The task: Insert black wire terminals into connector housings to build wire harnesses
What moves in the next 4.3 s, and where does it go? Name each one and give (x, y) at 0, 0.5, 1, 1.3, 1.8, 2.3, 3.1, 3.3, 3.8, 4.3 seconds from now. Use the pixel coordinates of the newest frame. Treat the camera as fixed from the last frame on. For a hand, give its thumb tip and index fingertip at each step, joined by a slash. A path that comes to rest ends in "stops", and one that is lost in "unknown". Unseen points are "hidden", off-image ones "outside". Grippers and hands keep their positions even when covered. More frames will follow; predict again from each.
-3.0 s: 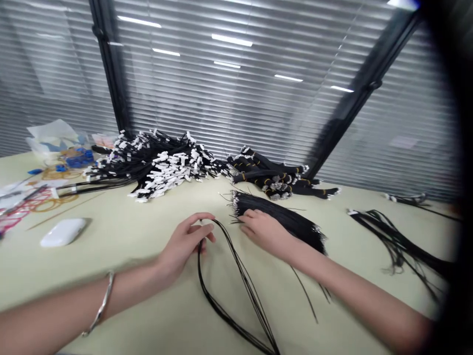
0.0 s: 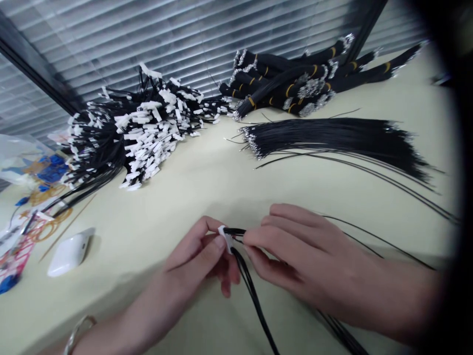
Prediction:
white connector with black wire harness: (225, 240) (223, 238) (225, 240) (225, 241) (226, 242) (226, 242) (228, 249) (227, 250) (226, 248) (224, 246)
few black terminal wires: (329, 218) (330, 215) (330, 213) (331, 215) (328, 214) (328, 213) (320, 214) (320, 215) (331, 228) (320, 234)
left hand: (223, 235)/(232, 244) (223, 231)/(228, 226) (225, 233)/(232, 234) (226, 233)/(230, 236) (228, 237)/(231, 240) (228, 239)/(231, 240) (229, 244)/(231, 241) (229, 244)/(230, 240) (227, 244)/(227, 238) (225, 244)/(225, 238)
right hand: (253, 246)/(259, 264) (253, 238)/(254, 252) (257, 247)/(252, 251) (260, 249)/(252, 251) (255, 248)/(249, 246) (253, 245)/(251, 248) (251, 252)/(250, 256) (253, 255)/(251, 262) (267, 256)/(247, 269) (264, 247)/(249, 245)

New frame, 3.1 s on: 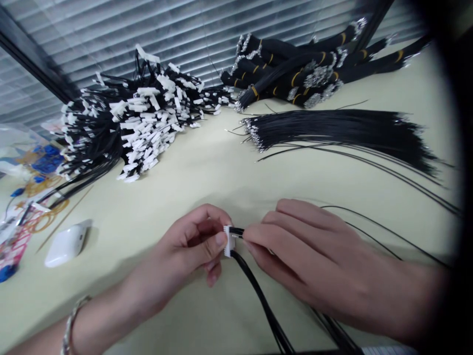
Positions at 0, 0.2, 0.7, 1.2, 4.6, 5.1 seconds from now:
few black terminal wires: (327, 206) (328, 207) (341, 219) (331, 226) (332, 218) (338, 220)
right hand: (253, 244)/(251, 249) (256, 247)/(252, 255) (271, 249)/(249, 262) (269, 239)/(252, 237) (271, 288)/(245, 273) (268, 265)/(241, 262)

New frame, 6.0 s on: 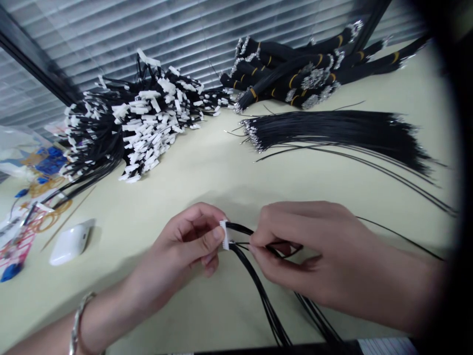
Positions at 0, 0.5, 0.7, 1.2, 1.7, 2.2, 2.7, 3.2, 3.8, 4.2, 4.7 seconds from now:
white connector with black wire harness: (225, 235) (225, 235) (226, 237) (228, 241) (231, 243) (226, 237) (220, 226) (223, 227) (223, 230) stops
few black terminal wires: (356, 218) (352, 222) (356, 223) (353, 224) (340, 223) (330, 228) (315, 237) (330, 217) (324, 222) hidden hidden
few black terminal wires: (356, 159) (356, 159) (356, 159) (356, 159) (356, 159) (356, 159) (356, 159) (358, 158) (368, 167) (358, 208) (340, 195)
left hand: (225, 232)/(225, 226) (225, 233)/(226, 228) (225, 233)/(226, 230) (231, 234)/(229, 233) (233, 235)/(232, 238) (229, 231)/(228, 234) (223, 221)/(223, 219) (224, 222)/(230, 220) (225, 226)/(231, 222) (228, 234)/(233, 229) (227, 230)/(233, 228)
right hand: (265, 246)/(272, 262) (265, 249)/(272, 265) (266, 249)/(271, 265) (267, 253)/(273, 267) (266, 261)/(268, 269) (250, 256)/(252, 261) (258, 183)/(255, 192) (267, 159)/(267, 163) (274, 160)/(265, 163) (256, 238)/(259, 253) (255, 230)/(259, 242)

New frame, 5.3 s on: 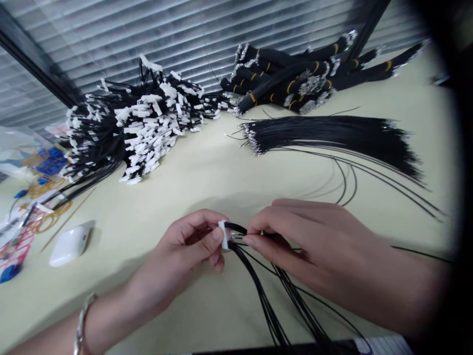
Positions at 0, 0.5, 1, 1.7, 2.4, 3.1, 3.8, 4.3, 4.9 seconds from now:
few black terminal wires: (337, 201) (333, 206) (331, 208) (327, 210) (321, 208) (326, 205) (340, 211) stops
right hand: (253, 232)/(256, 242) (252, 237)/(253, 249) (247, 232)/(253, 245) (243, 234)/(249, 245) (248, 232)/(244, 244) (263, 230)/(246, 236) (267, 237)/(256, 248) (267, 237)/(260, 251) (267, 239)/(267, 258)

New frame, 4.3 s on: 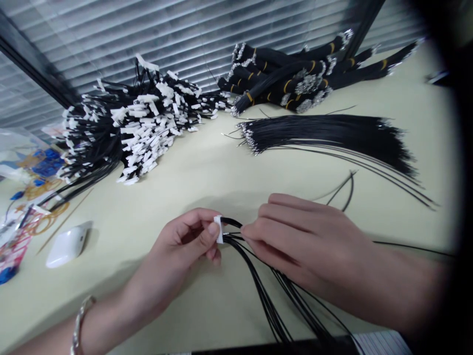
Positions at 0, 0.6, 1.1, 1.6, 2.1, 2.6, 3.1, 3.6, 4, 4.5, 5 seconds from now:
few black terminal wires: (333, 208) (332, 211) (328, 216) (327, 214) (325, 214) (328, 208) (319, 222) (331, 232) (333, 236) hidden hidden
few black terminal wires: hidden (347, 157) (347, 157) (347, 157) (347, 157) (347, 157) (356, 158) (356, 153) (364, 156) (358, 220) (355, 220)
right hand: (263, 235)/(256, 249) (263, 237)/(263, 256) (259, 241)/(255, 260) (256, 244)/(252, 255) (248, 241)/(255, 260) (244, 207)/(245, 225) (271, 154)/(264, 158) (275, 153)/(268, 156) (280, 138)/(271, 141) (245, 230)/(243, 240) (243, 229)/(249, 242)

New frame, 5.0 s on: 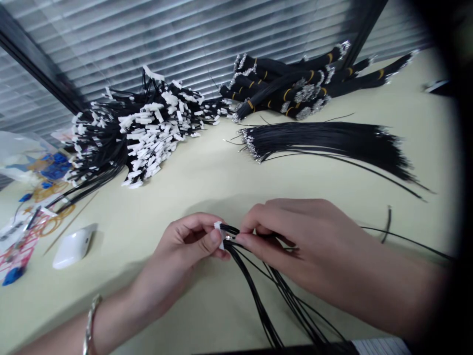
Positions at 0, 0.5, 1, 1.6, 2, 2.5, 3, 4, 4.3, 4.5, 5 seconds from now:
few black terminal wires: (347, 227) (346, 229) (347, 229) (349, 229) (345, 234) (329, 248) (346, 243) (341, 243) hidden hidden hidden
few black terminal wires: (344, 159) (344, 159) (344, 159) (344, 159) (344, 159) (344, 159) (351, 160) (324, 144) (293, 194) (305, 195) (302, 194)
right hand: (243, 233)/(250, 246) (248, 235)/(248, 245) (250, 234)/(251, 248) (252, 236)/(252, 247) (246, 244)/(242, 252) (252, 189)/(250, 196) (270, 162)/(267, 166) (288, 135)/(273, 138) (257, 241)/(241, 263) (252, 232)/(249, 249) (247, 233)/(252, 248)

